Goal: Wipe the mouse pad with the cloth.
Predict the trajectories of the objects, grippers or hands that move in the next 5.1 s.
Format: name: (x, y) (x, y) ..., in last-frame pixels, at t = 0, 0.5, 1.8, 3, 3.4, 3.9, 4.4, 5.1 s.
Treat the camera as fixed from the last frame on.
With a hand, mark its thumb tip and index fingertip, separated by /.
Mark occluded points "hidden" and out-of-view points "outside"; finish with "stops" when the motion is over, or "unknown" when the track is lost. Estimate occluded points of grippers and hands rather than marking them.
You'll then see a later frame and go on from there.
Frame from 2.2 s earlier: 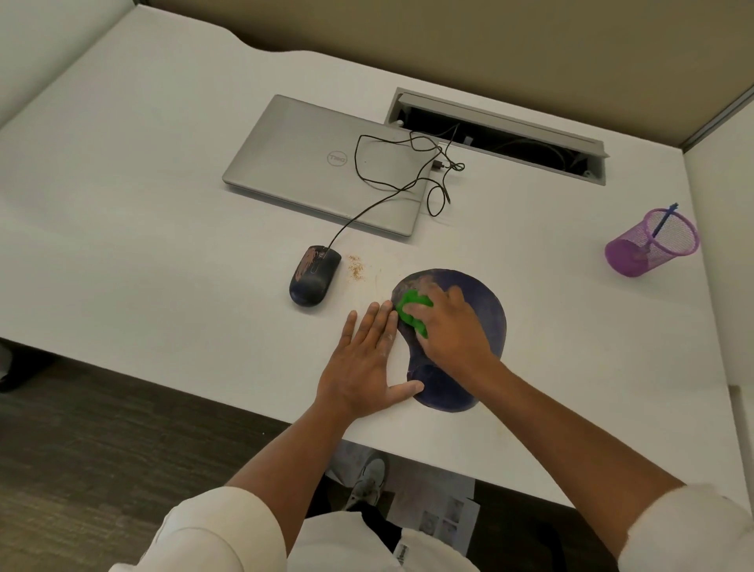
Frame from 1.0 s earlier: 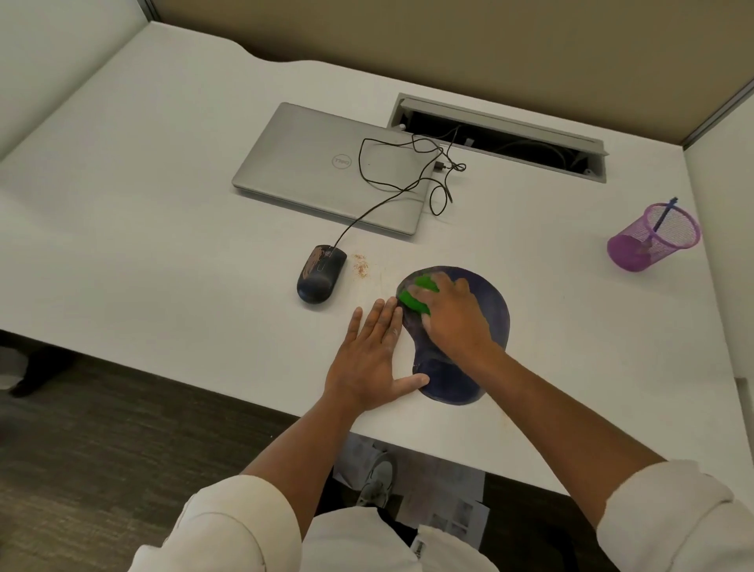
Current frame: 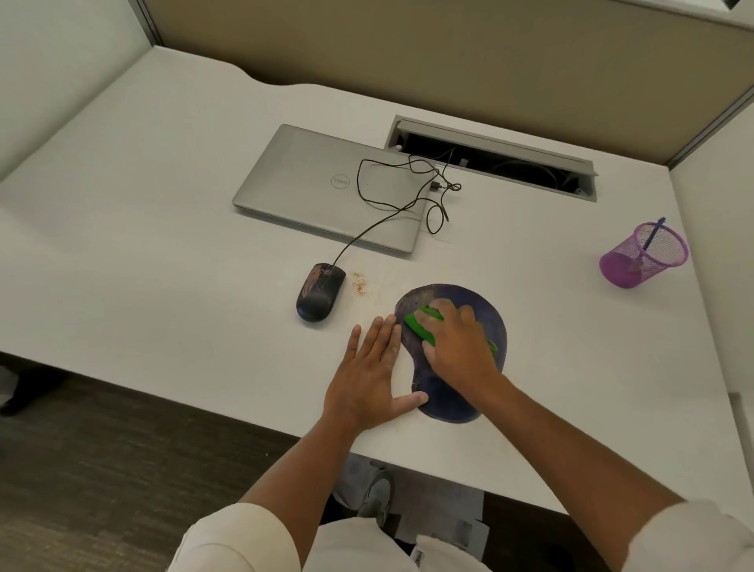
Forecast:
green cloth: (426, 324) (433, 295) (422, 334) (423, 319) (419, 322) (421, 297) (440, 286) (445, 299)
right hand: (430, 334)/(419, 316) (430, 304)/(425, 294) (423, 335)/(413, 323) (416, 313)/(415, 307) (411, 322)/(407, 313) (414, 301)/(409, 296) (437, 284)/(431, 281) (442, 297)/(439, 293)

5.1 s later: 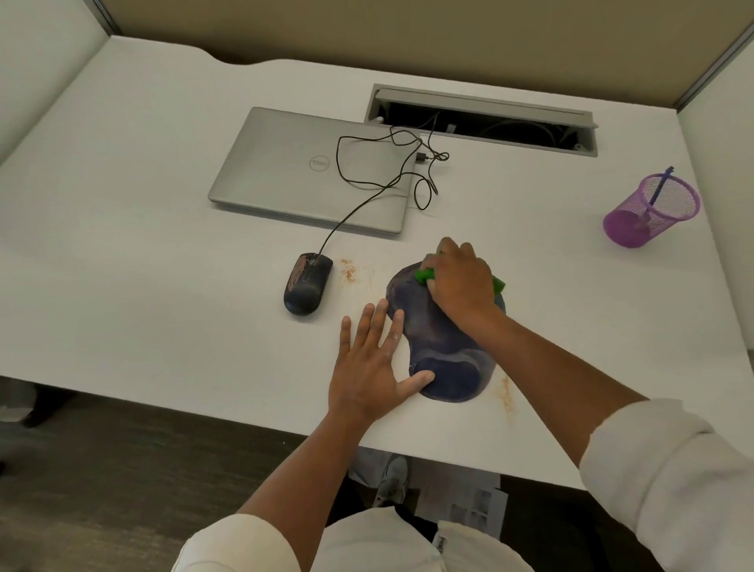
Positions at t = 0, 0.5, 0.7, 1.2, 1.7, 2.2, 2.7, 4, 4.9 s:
green cloth: (438, 278) (443, 316) (443, 271) (451, 294) (432, 276) (437, 336) (443, 309) (437, 264) (453, 311)
right hand: (435, 277)/(432, 273) (434, 312)/(430, 310) (436, 265)/(431, 265) (443, 283)/(442, 283) (422, 280)/(421, 274) (426, 332)/(420, 332) (436, 303)/(433, 300) (435, 259)/(428, 257) (446, 311)/(433, 306)

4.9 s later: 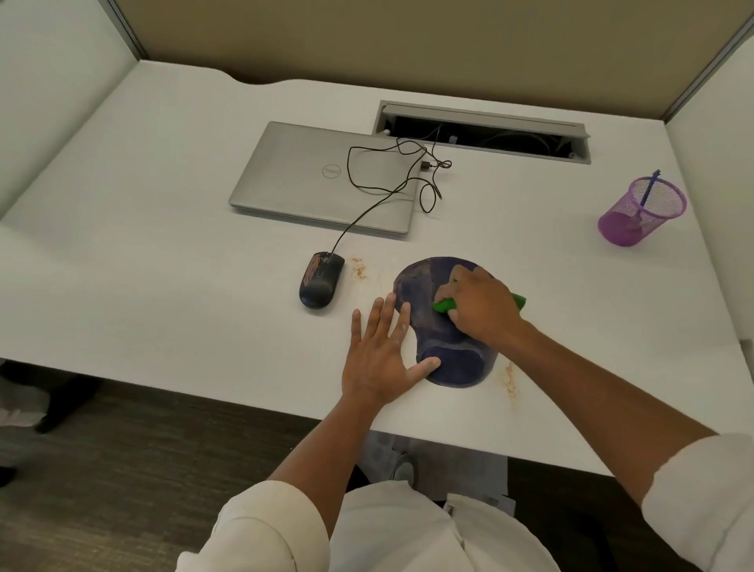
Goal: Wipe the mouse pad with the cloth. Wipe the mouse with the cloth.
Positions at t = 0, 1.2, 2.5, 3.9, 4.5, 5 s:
green cloth: (457, 304) (367, 266) (317, 246) (321, 238) (335, 273) (320, 268)
left hand: (434, 353)/(403, 301) (333, 313)/(283, 274) (323, 291)/(291, 268) stops
right hand: (451, 304)/(439, 299) (359, 271)/(363, 237) (320, 247)/(309, 227) (330, 251)/(318, 227) (353, 261)/(323, 262) (339, 275)/(310, 275)

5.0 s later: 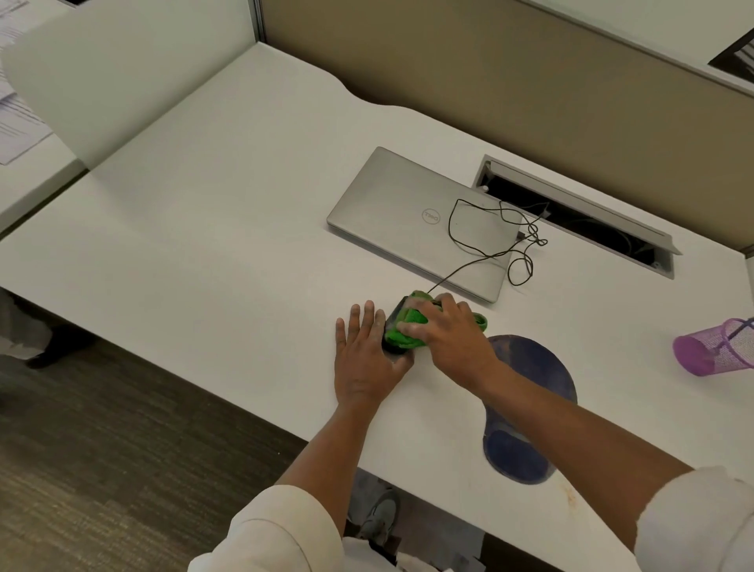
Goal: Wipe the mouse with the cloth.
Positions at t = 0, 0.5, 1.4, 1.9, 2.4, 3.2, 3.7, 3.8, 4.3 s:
green cloth: (415, 321) (408, 304) (417, 329) (425, 297) (431, 304) (419, 320) (413, 333) (420, 341) (432, 326)
right hand: (433, 335)/(402, 325) (412, 322)/(393, 305) (432, 346)/(402, 334) (431, 314)/(413, 299) (443, 316)/(424, 291) (423, 335)/(411, 301) (426, 354)/(394, 332) (432, 359)/(397, 339) (436, 347)/(422, 308)

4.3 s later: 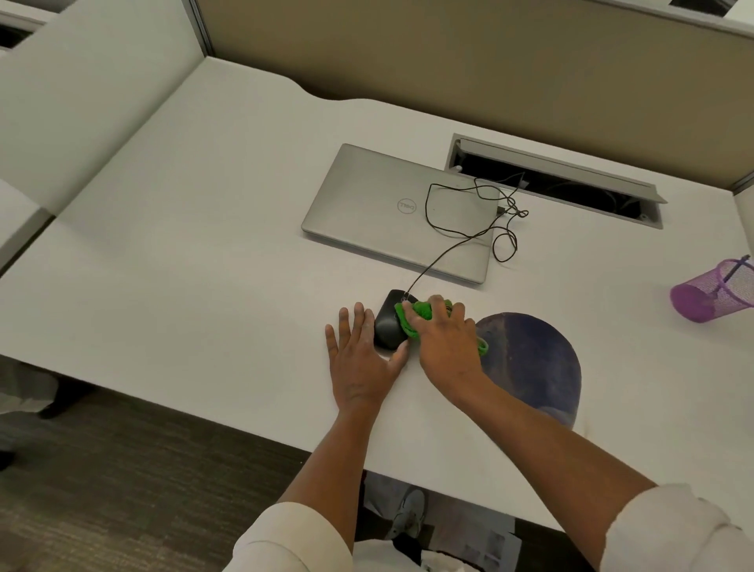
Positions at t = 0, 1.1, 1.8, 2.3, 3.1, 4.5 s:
green cloth: (422, 317) (423, 312) (430, 295) (420, 315) (427, 303) (426, 278)
left hand: (404, 340)/(365, 307) (406, 340)/(364, 308) (404, 341)/(364, 309) (405, 339)/(363, 309) (405, 341)/(365, 310) (391, 330)/(349, 302)
right hand: (429, 338)/(408, 301) (430, 325)/(413, 293) (438, 304)/(422, 277) (426, 333)/(406, 300) (433, 318)/(411, 290) (451, 287)/(440, 257)

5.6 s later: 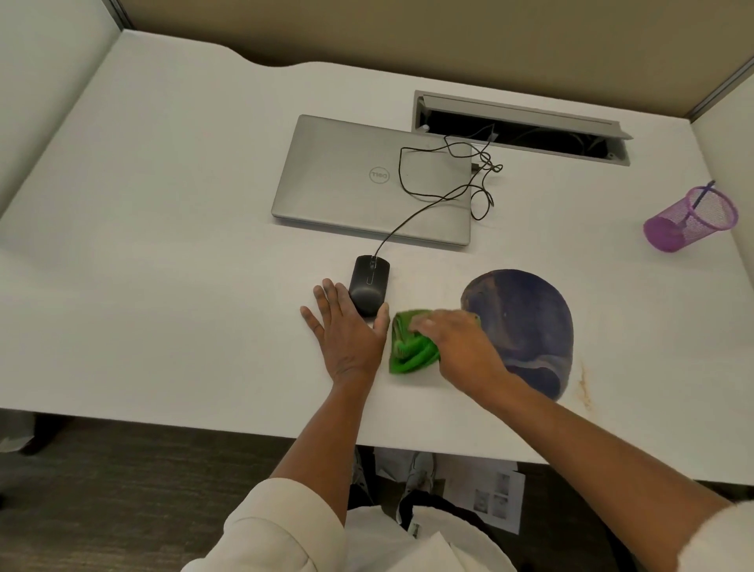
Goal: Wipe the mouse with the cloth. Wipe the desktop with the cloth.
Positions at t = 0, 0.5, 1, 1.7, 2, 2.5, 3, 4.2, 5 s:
green cloth: (412, 341) (415, 328) (434, 334) (509, 492) (567, 451) (615, 333) (594, 398) (620, 402) (579, 467)
left hand: (380, 304)/(334, 285) (381, 305)/(333, 285) (383, 328)/(325, 300) (377, 365)/(336, 332) (384, 372)/(348, 338) (418, 377)/(393, 339) stops
right hand: (448, 351)/(413, 330) (448, 337)/(416, 311) (465, 347)/(432, 320) (527, 492)/(507, 460) (596, 471)/(576, 430) (623, 352)/(627, 326) (632, 427)/(610, 387) (654, 420)/(624, 382) (608, 498)/(583, 448)

